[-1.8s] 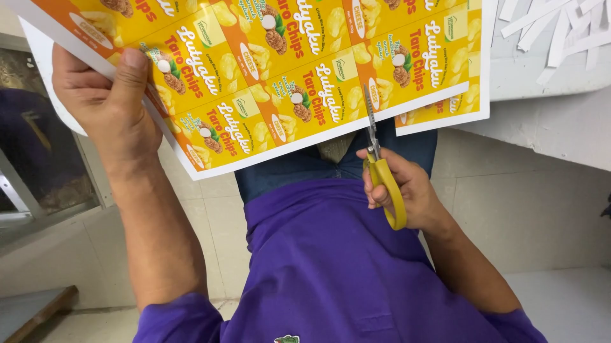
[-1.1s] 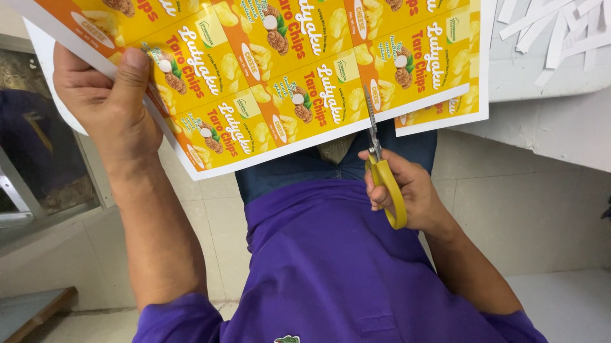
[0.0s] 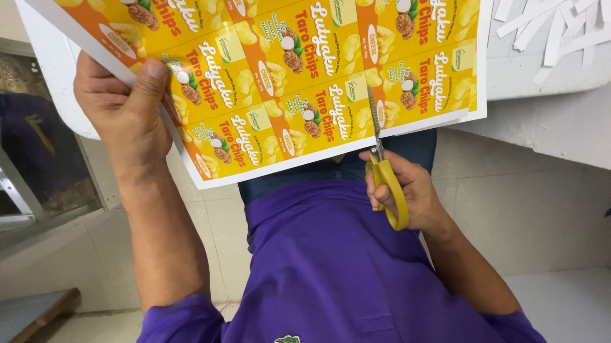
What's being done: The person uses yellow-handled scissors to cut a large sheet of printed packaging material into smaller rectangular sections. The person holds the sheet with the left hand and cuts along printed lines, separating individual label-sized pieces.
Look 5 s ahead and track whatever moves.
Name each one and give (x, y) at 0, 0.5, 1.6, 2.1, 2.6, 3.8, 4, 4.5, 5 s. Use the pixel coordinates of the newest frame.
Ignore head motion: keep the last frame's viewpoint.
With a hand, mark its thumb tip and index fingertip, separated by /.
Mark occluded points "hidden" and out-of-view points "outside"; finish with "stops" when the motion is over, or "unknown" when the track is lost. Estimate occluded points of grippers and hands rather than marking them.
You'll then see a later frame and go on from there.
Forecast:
yellow-handled scissors: (381, 164) (382, 164) (379, 158) (381, 154) (380, 152) (374, 119) (374, 125) (385, 137) (382, 133)
large yellow taro chips label sheet: (282, 62) (280, 64) (278, 64) (279, 62) (279, 60) (255, 17) (252, 25) (270, 35) (265, 34)
left hand: (160, 60)/(130, 35) (160, 65)/(128, 34) (158, 65)/(127, 38) (162, 68)/(131, 41) (162, 64)/(132, 41) (139, 42)/outside (139, 49)/(110, 5) (152, 62)/(119, 32) (148, 60)/(115, 24)
right hand: (377, 194)/(361, 158) (383, 194)/(359, 159) (371, 187)/(363, 171) (378, 181)/(367, 175) (368, 181)/(369, 144) (372, 153)/(373, 87) (371, 162)/(371, 89) (373, 168)/(373, 115) (370, 161)/(372, 112)

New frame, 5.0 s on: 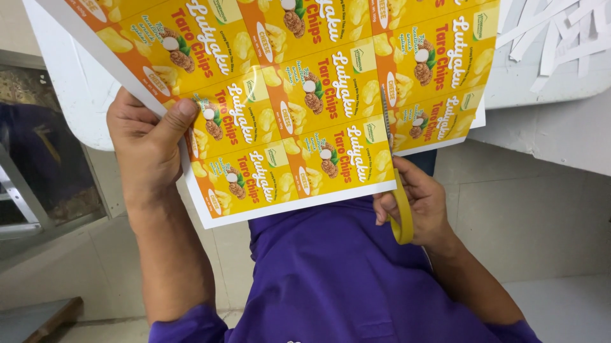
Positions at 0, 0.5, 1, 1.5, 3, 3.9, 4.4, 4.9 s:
yellow-handled scissors: (397, 177) (395, 171) (397, 157) (399, 158) (443, 299) (447, 305) (444, 301) (437, 281)
large yellow taro chips label sheet: (293, 86) (289, 80) (288, 72) (292, 72) (335, 207) (339, 213) (335, 212) (328, 217)
left hand: (192, 103)/(170, 74) (189, 98)/(168, 71) (190, 101)/(170, 69) (193, 100)/(175, 69) (264, 218)/(263, 189) (267, 225)/(267, 192) (265, 224)/(266, 194) (262, 230)/(261, 197)
right hand: (385, 204)/(387, 158) (380, 194)/(379, 154) (381, 191)/(379, 141) (386, 194)/(379, 141) (470, 330)/(427, 282) (424, 332)/(423, 282) (422, 338)/(422, 278) (421, 291)/(410, 255)

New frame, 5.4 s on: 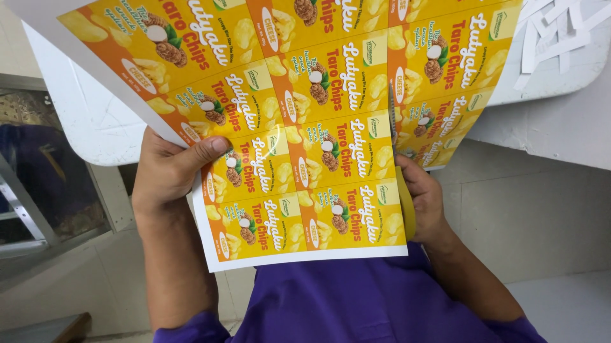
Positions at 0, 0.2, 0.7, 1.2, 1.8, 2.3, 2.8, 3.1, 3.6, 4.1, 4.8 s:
yellow-handled scissors: (401, 179) (400, 172) (394, 155) (399, 161) (402, 159) (399, 156) (398, 137) (396, 132) (394, 133) (392, 131) (388, 117)
large yellow taro chips label sheet: (300, 124) (298, 117) (288, 100) (293, 105) (294, 115) (292, 115) (287, 119) (285, 117) (284, 117) (283, 116) (278, 120)
left hand: (228, 142)/(216, 97) (230, 136)/(215, 89) (216, 121)/(200, 72) (219, 126)/(205, 76) (227, 133)/(213, 86) (229, 133)/(214, 81) (225, 137)/(208, 86) (224, 138)/(208, 87) (225, 136)/(211, 87) (224, 136)/(211, 87) (220, 139)/(206, 89)
right hand: (382, 207)/(380, 157) (383, 198)/(381, 152) (373, 184)/(373, 134) (377, 189)/(377, 139) (379, 185)/(380, 134) (380, 182)/(379, 132) (382, 164)/(375, 118) (378, 162)/(373, 115) (375, 161)/(370, 114) (371, 157)/(368, 109) (368, 146)/(365, 98)

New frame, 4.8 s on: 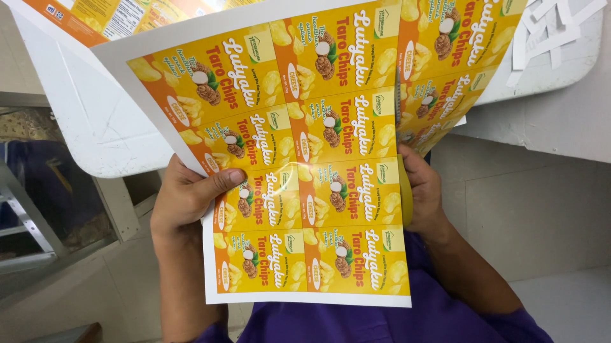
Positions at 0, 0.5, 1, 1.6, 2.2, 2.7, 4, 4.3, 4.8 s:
yellow-handled scissors: (402, 170) (400, 166) (397, 148) (394, 148) (393, 129) (390, 127) (389, 115) (413, 126) (416, 123)
large yellow taro chips label sheet: (301, 163) (298, 161) (294, 164) (292, 164) (290, 166) (289, 165) (287, 161) (307, 149) (307, 150)
left hand: (248, 174)/(243, 132) (247, 173)/(243, 132) (246, 173)/(241, 133) (245, 176)/(239, 133) (245, 175)/(241, 138) (245, 170)/(240, 137) (246, 166)/(242, 131) (270, 151)/(273, 112) (269, 149)/(274, 117)
right hand: (382, 195)/(381, 152) (380, 190)/(378, 144) (378, 170)/(373, 126) (375, 167)/(370, 127) (386, 150)/(373, 110) (378, 151)/(369, 109) (373, 136)/(368, 93) (394, 143)/(398, 98) (405, 141)/(397, 100)

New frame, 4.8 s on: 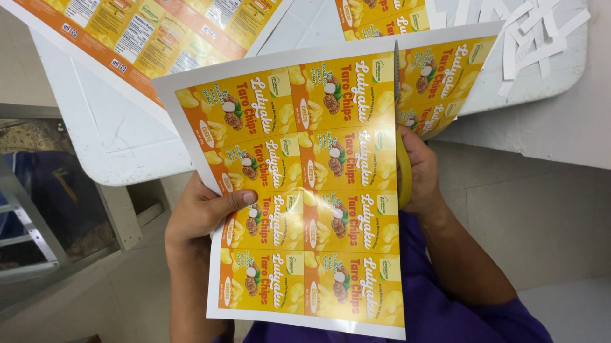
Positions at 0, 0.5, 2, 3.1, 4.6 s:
yellow-handled scissors: (401, 145) (400, 142) (410, 79) (464, 179) (379, 194)
large yellow taro chips label sheet: (302, 189) (302, 186) (300, 145) (234, 127) (319, 31)
narrow strip of yellow taro chips labels: hidden (438, 83) (451, 36) (411, 129) (411, 129)
left hand: (266, 194)/(266, 165) (267, 194)/(268, 166) (248, 159)/(246, 128) (186, 156)/(177, 142) outside/(173, 18)
right hand: (394, 163)/(379, 128) (396, 159)/(380, 124) (367, 114)/(374, 60) (473, 222)/(439, 168) (381, 225)/(359, 174)

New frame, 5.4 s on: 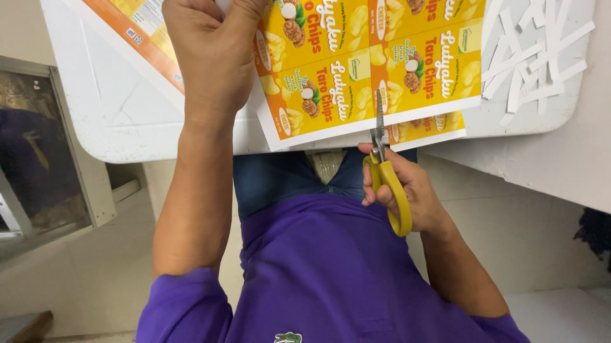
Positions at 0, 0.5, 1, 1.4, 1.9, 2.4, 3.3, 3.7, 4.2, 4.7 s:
large yellow taro chips label sheet: (363, 38) (362, 40) (360, 42) (362, 43) (363, 42) (365, 42) (369, 41) (366, 42) (371, 46) (376, 52)
right hand: (380, 194)/(360, 147) (378, 194)/(358, 150) (376, 193)/(358, 150) (376, 195)/(359, 153) (374, 196)/(360, 153) (372, 196)/(362, 154) (379, 196)/(364, 156) (375, 195)/(364, 155) (380, 197)/(364, 172) (380, 198)/(366, 181)

